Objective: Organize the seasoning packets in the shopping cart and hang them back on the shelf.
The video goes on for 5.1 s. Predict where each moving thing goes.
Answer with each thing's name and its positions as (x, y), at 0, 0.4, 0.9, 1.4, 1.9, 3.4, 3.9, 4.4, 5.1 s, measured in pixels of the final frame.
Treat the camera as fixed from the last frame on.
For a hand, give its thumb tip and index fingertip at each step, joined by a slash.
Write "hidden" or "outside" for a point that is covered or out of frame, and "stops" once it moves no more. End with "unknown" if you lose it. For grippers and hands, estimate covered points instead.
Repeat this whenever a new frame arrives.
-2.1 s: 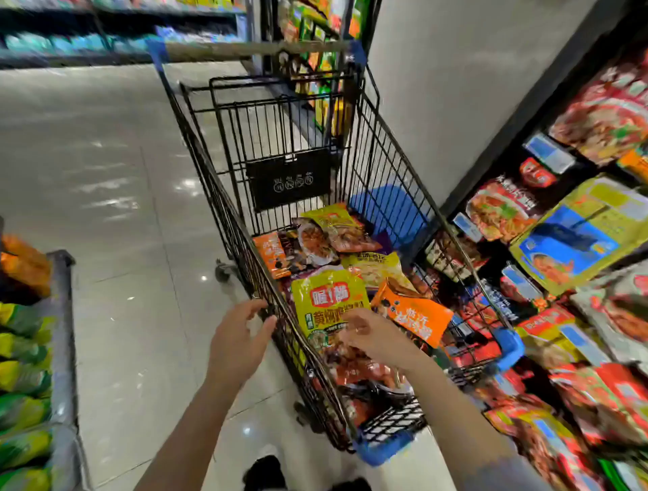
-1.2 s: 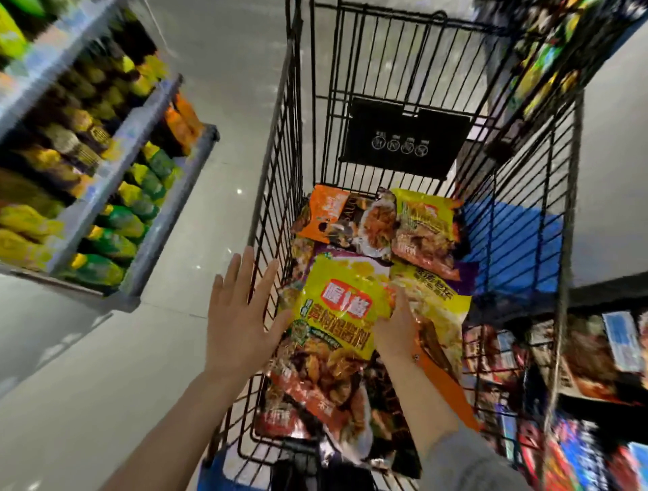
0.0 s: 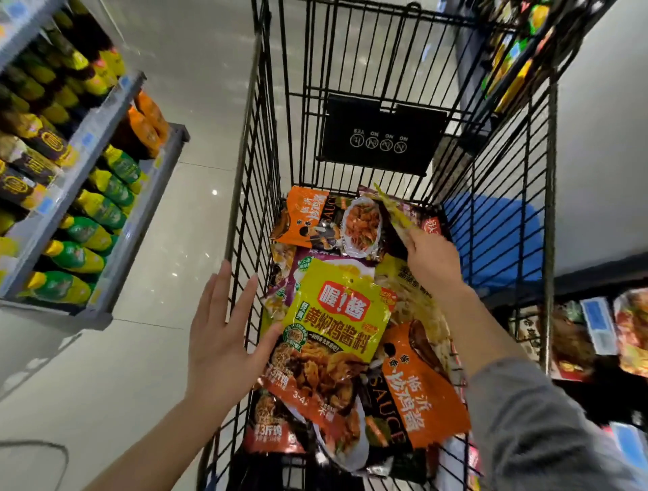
yellow braised chicken sauce packet: (399, 218) (336, 335) (304, 357) (301, 359) (305, 385) (339, 368) (322, 366) (318, 379) (304, 359)
left hand: (280, 322)/(255, 277) (269, 323)/(257, 274) (264, 322)/(257, 278) (264, 320)/(256, 278) (263, 325)/(258, 281) (261, 327)/(258, 281) (264, 329)/(264, 282) (274, 330)/(278, 321) (253, 328)/(257, 323)
right hand: (410, 235)/(410, 239) (298, 395)/(296, 372) (353, 294)/(361, 282) (321, 290)/(342, 290) (361, 348)/(356, 331) (424, 343)/(422, 348) (394, 333)/(383, 320) (368, 336)/(349, 325) (331, 242)/(337, 234)

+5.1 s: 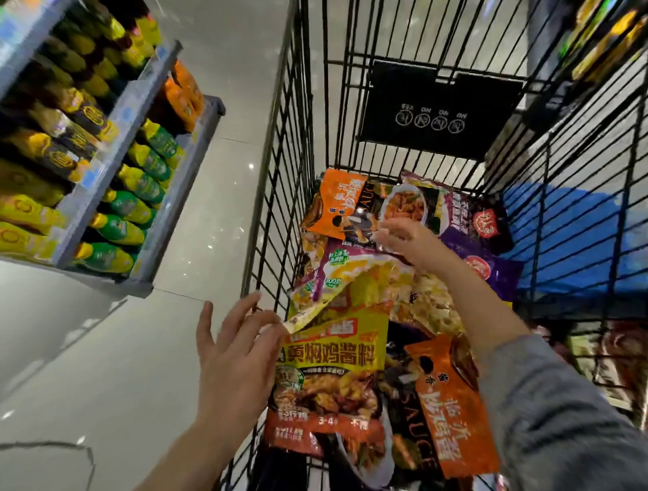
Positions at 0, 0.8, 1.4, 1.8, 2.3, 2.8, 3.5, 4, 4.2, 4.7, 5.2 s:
yellow braised chicken sauce packet: (329, 370) (331, 375) (325, 397) (324, 398) (330, 389) (329, 388) (324, 393) (323, 389) (318, 390) (322, 394) (322, 399)
orange and black chicken sauce packet: (370, 210) (412, 221) (433, 451) (428, 428) (413, 405) (419, 425) (440, 441) (421, 461) (411, 451) outside outside
orange and black chicken sauce packet: (415, 410) (415, 410) (415, 410) (415, 410) (415, 410) (415, 410) (522, 469) (494, 462) (481, 407) (497, 444) (489, 420)
left hand: (274, 337)/(279, 330) (270, 350)/(286, 337) (285, 350)/(290, 347) (292, 347)/(290, 346) (291, 345)/(285, 340) (286, 343)/(284, 337) (284, 350)/(290, 344) (288, 350)/(293, 342) (287, 350)/(293, 344) stops
right hand: (367, 241)/(375, 229) (473, 246)/(476, 257) outside/(364, 490) (381, 414)/(383, 415) (466, 334)/(466, 338) (465, 353)/(468, 355) (561, 446)/(572, 416) (508, 457)/(557, 408) (499, 454)/(506, 451) outside outside

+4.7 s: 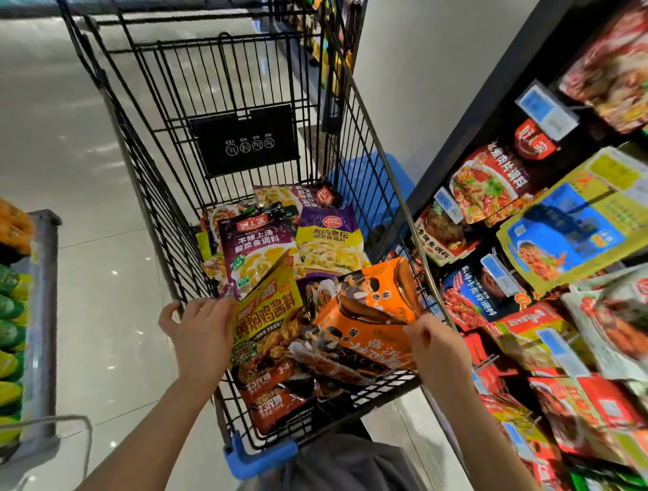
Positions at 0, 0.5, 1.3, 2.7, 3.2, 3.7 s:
yellow braised chicken sauce packet: (266, 327) (267, 327) (272, 327) (275, 305) outside hidden
orange and black chicken sauce packet: (359, 339) (354, 330) (374, 279) (496, 284) hidden hidden
orange and black chicken sauce packet: (380, 294) (365, 280) hidden hidden hidden hidden
left hand: (227, 310)/(231, 310) (226, 309)/(231, 307) (225, 319)/(236, 302) (258, 258)/(273, 243) outside unknown
right hand: (404, 331)/(412, 343) (409, 312)/(398, 308) (414, 252)/(409, 242) (623, 234)/(613, 212) unknown

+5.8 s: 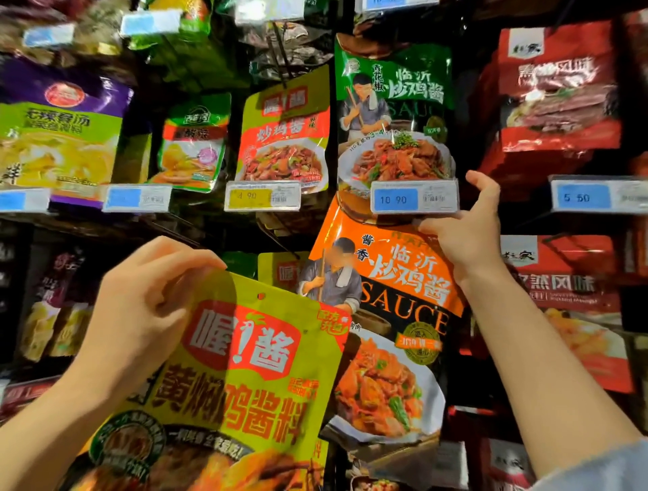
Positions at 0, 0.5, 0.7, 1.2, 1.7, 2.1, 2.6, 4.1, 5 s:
yellow braised chicken sauce packet: hidden hidden hidden (233, 431) (235, 459) (257, 471) outside outside outside
orange and black chicken sauce packet: (385, 324) (395, 325) (395, 329) (427, 339) (410, 310) (393, 327) stops
right hand: (414, 227)/(461, 177) (415, 229)/(457, 181) (408, 238)/(451, 192) (339, 357)/(355, 294) (348, 346)/(356, 290) (330, 319)/(316, 318) outside (302, 434)/(311, 395) (278, 425)/(292, 388)

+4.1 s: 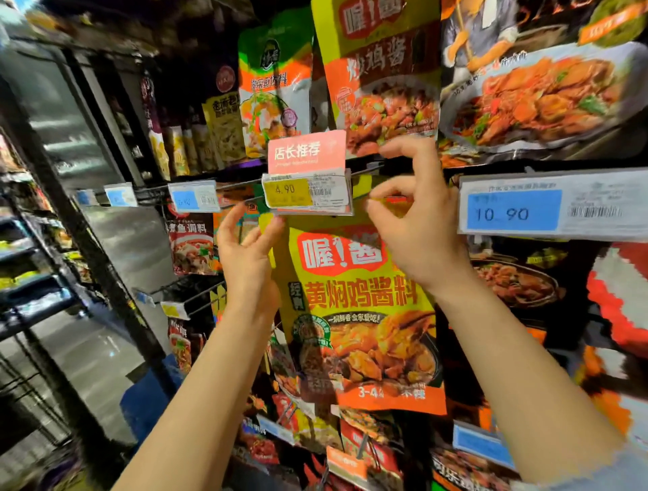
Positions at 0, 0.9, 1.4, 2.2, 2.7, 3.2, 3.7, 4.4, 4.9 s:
yellow braised chicken sauce packet: (359, 304) (353, 292) (379, 289) (431, 274) (441, 265) (446, 261) (420, 250) (420, 250) hidden
left hand: (283, 218)/(247, 202) (264, 206)/(234, 195) (270, 211)/(252, 200) (326, 264)/(301, 215) (350, 245)/(338, 219) (363, 284)/(355, 235) (331, 312)/(327, 270) outside outside
right hand: (373, 200)/(380, 152) (348, 196)/(359, 152) (353, 207)/(363, 174) (370, 269)/(419, 241) (394, 249)/(445, 238) (401, 287)/(429, 286) (366, 305)/(404, 280) (2, 475)/outside outside

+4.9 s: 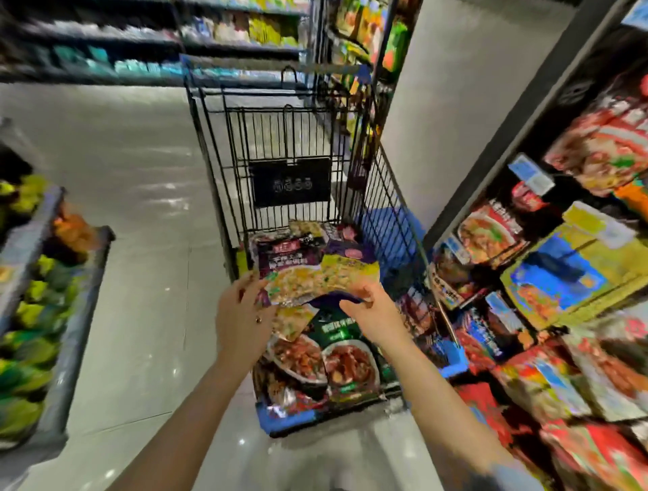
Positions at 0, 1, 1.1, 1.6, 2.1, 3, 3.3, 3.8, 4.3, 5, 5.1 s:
maroon pickled fish seasoning packet: (290, 268) (296, 270) (300, 279) (314, 338) (308, 334) stops
purple and yellow golden soup seasoning packet: (349, 265) (349, 265) (349, 265) (349, 265) (346, 264) (366, 311) (357, 299) stops
maroon pickled fish seasoning packet: (324, 233) (324, 233) (324, 233) (324, 233) (324, 233) (324, 233) (324, 233) (326, 230) (329, 210) (338, 324) (346, 343)
left hand: (271, 306)/(263, 282) (256, 290)/(240, 264) (256, 291)/(240, 267) (266, 292)/(255, 270) (268, 292)/(258, 271) (267, 292)/(257, 277) (267, 294)/(253, 272) (269, 297)/(254, 269) (270, 294)/(254, 269) (260, 287)/(253, 269) (261, 287)/(254, 271)
right hand: (340, 297)/(347, 283) (320, 303)/(310, 292) (325, 309)/(319, 304) (320, 364)/(325, 367) (353, 302)/(345, 280) (381, 339)/(375, 338) (346, 256)/(345, 249) (340, 245)/(337, 242) (351, 195)/(346, 194) (371, 312)/(368, 316) (386, 349)/(387, 354)

